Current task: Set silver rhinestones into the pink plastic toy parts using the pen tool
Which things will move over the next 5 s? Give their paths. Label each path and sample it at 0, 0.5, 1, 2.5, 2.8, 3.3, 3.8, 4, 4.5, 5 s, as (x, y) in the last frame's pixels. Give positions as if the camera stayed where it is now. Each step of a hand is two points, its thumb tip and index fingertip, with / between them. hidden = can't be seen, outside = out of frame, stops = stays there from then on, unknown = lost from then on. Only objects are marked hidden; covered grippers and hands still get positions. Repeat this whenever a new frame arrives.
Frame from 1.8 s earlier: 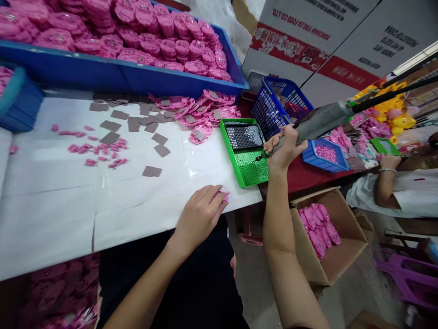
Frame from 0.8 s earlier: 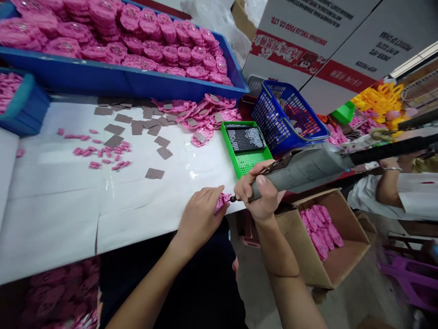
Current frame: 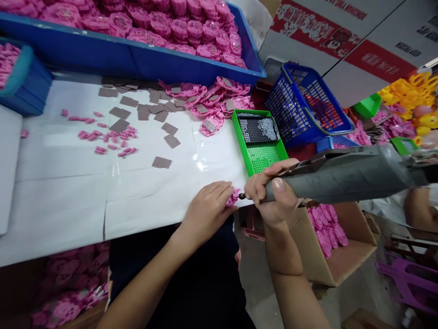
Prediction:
grey electric pen tool: (335, 177) (330, 173) (328, 166) outside (418, 136) (383, 133) (346, 126) (343, 122) (403, 149) (329, 170)
pink plastic toy part: (211, 124) (211, 124) (211, 124) (211, 124) (214, 129) (217, 134) (209, 189) (221, 196) (240, 204) (236, 202)
left hand: (235, 204)/(238, 191) (236, 205)/(237, 199) (238, 208)/(239, 202) (138, 265)/(143, 246) (224, 140)/(217, 130) (212, 141)/(208, 133) (199, 195)/(199, 176) (208, 203)/(210, 185) (222, 212)/(229, 202) (223, 211)/(231, 202)
right hand: (274, 174)/(272, 175) (268, 176)/(266, 173) (280, 177)/(272, 174) (371, 147)/(355, 147) (368, 127)/(348, 138) (343, 127)/(328, 138) (318, 121)/(309, 128) (313, 120)/(306, 128) (354, 136)/(334, 144) (281, 168)/(277, 169)

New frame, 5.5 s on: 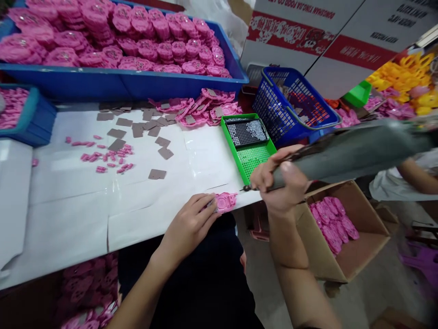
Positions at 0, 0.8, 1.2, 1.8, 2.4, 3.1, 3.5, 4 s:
grey electric pen tool: (339, 158) (316, 114) (336, 118) (303, 165) (284, 158) (318, 110) stops
pink plastic toy part: (223, 202) (224, 201) (222, 202) (214, 203) (213, 205) (219, 205) stops
right hand: (282, 157)/(279, 159) (286, 115)/(283, 127) (305, 113)/(296, 126) (256, 167)/(257, 167) (241, 168)/(243, 168) (290, 111)/(285, 127) stops

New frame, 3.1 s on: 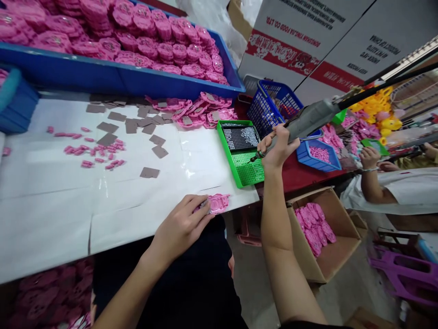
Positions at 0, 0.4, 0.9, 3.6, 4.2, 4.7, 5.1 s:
grey electric pen tool: (306, 122) (304, 123) (303, 123) (337, 143) (343, 155) (320, 140) (301, 130)
pink plastic toy part: (190, 122) (190, 122) (190, 122) (190, 122) (197, 124) (207, 200) (210, 201)
right hand: (282, 121)/(277, 135) (282, 121)/(277, 134) (283, 121)/(277, 136) (308, 138)/(300, 140) (312, 147)/(303, 149) (295, 134)/(288, 141) (279, 126)/(274, 134)

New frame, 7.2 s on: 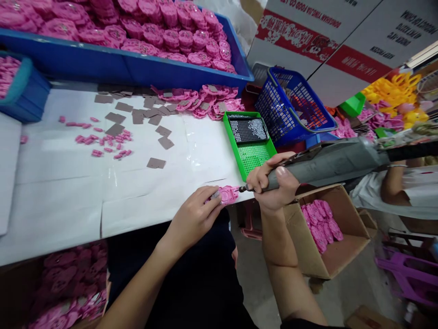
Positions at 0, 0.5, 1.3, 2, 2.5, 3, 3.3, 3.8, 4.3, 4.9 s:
grey electric pen tool: (322, 166) (308, 157) (344, 120) (307, 116) (359, 168) (304, 169) (314, 161) (398, 146) (388, 110) (377, 132)
pink plastic toy part: (225, 195) (225, 194) (227, 196) (227, 196) (226, 196) (226, 196) (227, 202) (138, 270) hidden hidden
left hand: (221, 204)/(226, 198) (221, 205)/(226, 199) (221, 206)/(227, 199) (222, 205)/(228, 198) (221, 205)/(225, 199) (221, 205)/(225, 198) (222, 210)/(227, 201) (126, 279)/(137, 267) (138, 241)/(148, 217) (182, 103)/(180, 102)
right hand: (279, 163)/(273, 163) (269, 157)/(264, 160) (307, 122)/(298, 130) (279, 116)/(275, 128) (302, 161)/(296, 160) (260, 172)/(260, 172) (274, 170)/(268, 167) (337, 147)/(321, 135) (331, 112)/(350, 103) (331, 128)/(338, 126)

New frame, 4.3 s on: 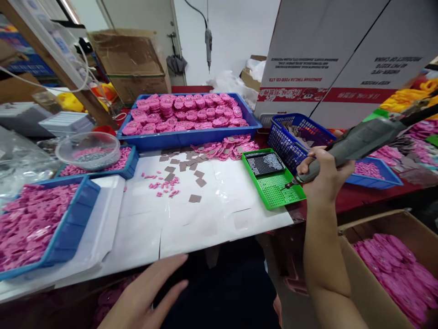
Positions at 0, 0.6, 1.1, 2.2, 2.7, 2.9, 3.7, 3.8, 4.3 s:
grey electric pen tool: (356, 143) (354, 160) (351, 164) (302, 152) (316, 182) (314, 183) (289, 183) (298, 178) (302, 150)
pink plastic toy part: hidden (208, 150) (208, 164) (252, 225) stops
left hand: (181, 264)/(188, 244) (207, 154)/(206, 153) (198, 175)/(202, 173) (248, 234)/(251, 224) (247, 234)/(249, 229) stops
right hand: (315, 149)/(328, 141) (317, 160)/(324, 158) (314, 162)/(317, 162) (281, 155)/(284, 156) (279, 189)/(285, 182) (275, 189)/(282, 184) (259, 193)/(265, 186) (270, 189)/(276, 180) (277, 154)/(280, 154)

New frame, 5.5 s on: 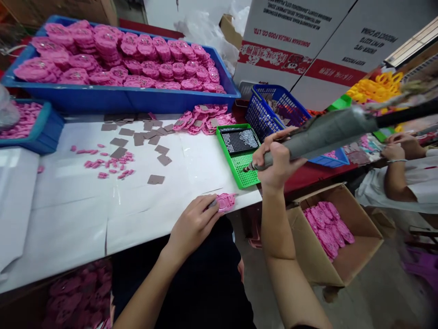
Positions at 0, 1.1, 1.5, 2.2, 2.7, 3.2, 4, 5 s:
grey electric pen tool: (318, 137) (270, 128) (321, 163) (276, 165) (345, 140) (335, 128) (314, 123) (275, 127)
pink plastic toy part: hidden hidden hidden hidden hidden hidden (184, 123) (220, 205)
right hand: (271, 135)/(279, 130) (249, 133)/(254, 134) (271, 165)/(280, 156) (246, 175)/(250, 164) (290, 152)/(304, 139) (290, 133)/(303, 133) (285, 121)/(304, 122) (251, 134)/(267, 125)

